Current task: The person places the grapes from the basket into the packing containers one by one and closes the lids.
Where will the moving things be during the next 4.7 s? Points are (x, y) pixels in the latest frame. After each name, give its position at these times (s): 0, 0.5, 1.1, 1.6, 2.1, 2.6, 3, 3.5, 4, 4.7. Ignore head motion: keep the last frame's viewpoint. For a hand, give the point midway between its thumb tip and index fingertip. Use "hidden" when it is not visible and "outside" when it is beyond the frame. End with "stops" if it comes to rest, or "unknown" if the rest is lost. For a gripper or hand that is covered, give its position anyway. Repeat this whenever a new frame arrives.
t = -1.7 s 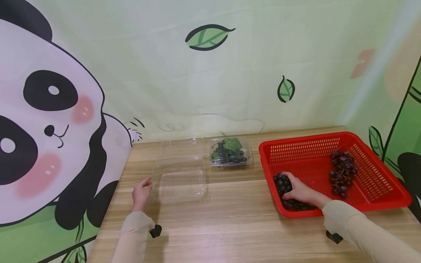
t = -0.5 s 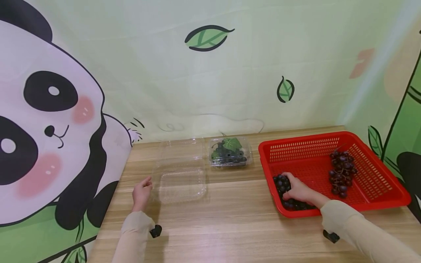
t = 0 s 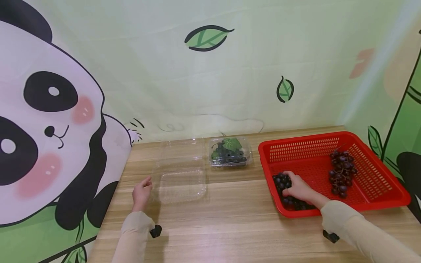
dark purple grape bunch: (290, 193) (289, 190) (290, 187) (289, 180) (288, 172) (284, 165) (280, 161) (270, 157) (259, 155) (247, 153)
right hand: (274, 179) (275, 176) (277, 172) (277, 166) (276, 158) (272, 153) (268, 149) (260, 146) (250, 144) (238, 143)

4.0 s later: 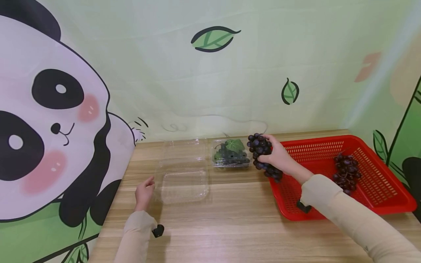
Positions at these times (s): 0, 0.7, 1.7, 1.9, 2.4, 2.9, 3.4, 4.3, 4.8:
dark purple grape bunch: (263, 156) (251, 155) (228, 156) (224, 156) (214, 157) (206, 156) (200, 159) (193, 170) (193, 175)
right hand: (254, 145) (242, 144) (221, 145) (217, 145) (208, 146) (202, 144) (196, 147) (191, 160) (191, 164)

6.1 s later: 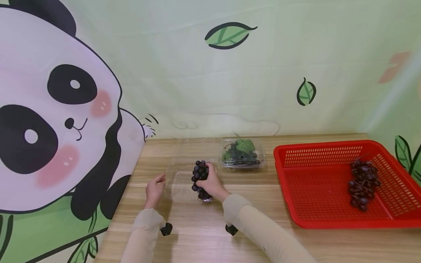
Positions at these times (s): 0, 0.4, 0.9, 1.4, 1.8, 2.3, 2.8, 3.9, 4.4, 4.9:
right hand: (199, 169) (199, 170) (200, 171) (201, 171) (200, 172) (199, 171) (199, 172) (200, 173) (202, 169) (205, 160)

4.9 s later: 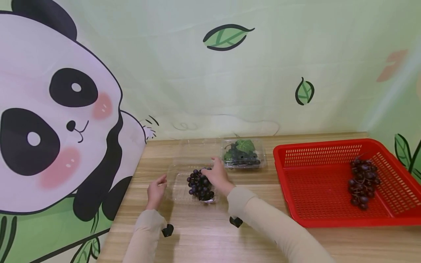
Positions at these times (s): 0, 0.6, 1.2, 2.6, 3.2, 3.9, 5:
right hand: (205, 160) (207, 154) (215, 147) (243, 142) (255, 140) (275, 135) (311, 137)

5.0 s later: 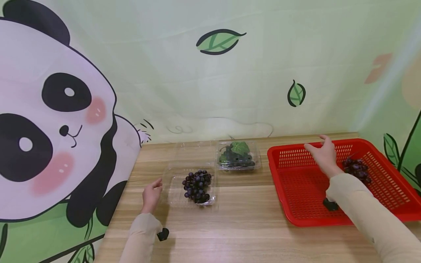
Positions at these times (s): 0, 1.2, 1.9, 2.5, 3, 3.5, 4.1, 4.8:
right hand: (303, 138) (326, 147) (332, 150) (338, 153) (347, 160) (347, 163) (344, 165) (341, 164)

